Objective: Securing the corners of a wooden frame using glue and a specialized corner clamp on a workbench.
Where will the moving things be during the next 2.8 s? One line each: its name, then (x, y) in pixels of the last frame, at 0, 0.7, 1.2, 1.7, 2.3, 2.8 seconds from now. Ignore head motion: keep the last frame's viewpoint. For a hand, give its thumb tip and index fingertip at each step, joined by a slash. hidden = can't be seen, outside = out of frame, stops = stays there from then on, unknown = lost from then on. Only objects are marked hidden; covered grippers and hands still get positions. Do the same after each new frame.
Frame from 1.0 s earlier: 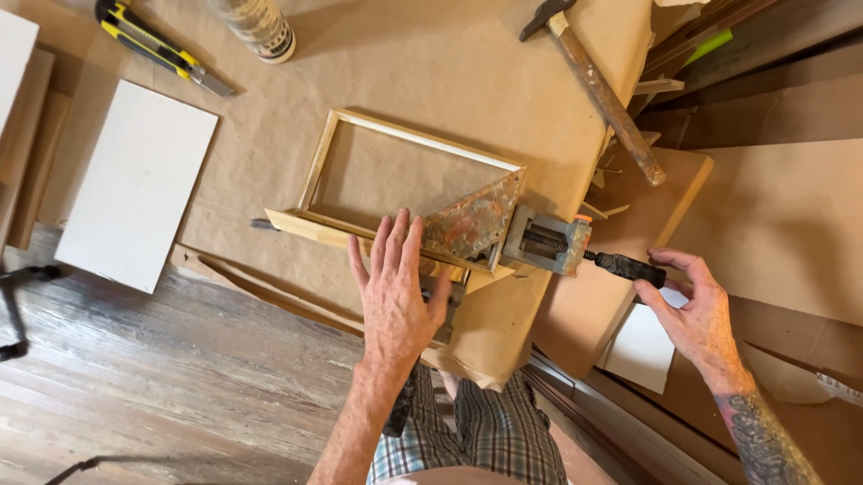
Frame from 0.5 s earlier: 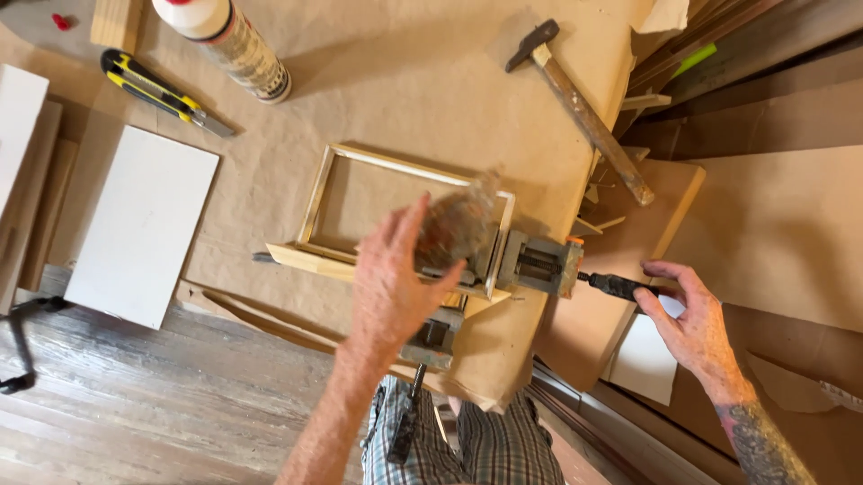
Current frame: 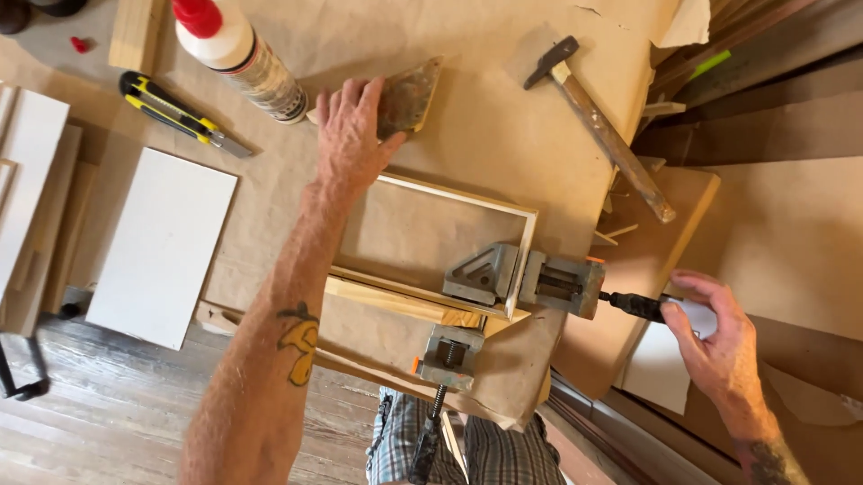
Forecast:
rectangular wooden frame: (425, 245) (424, 247) (482, 373) outside outside outside
paint-speckled triangular wooden block: (402, 102) (389, 115) stops
left hand: (404, 141)/(380, 78) (441, 309)/(415, 287) (400, 409)/(427, 307) outside outside outside
right hand: (669, 306)/(675, 282) (538, 217)/(532, 205) (649, 279)/(617, 336) outside unknown

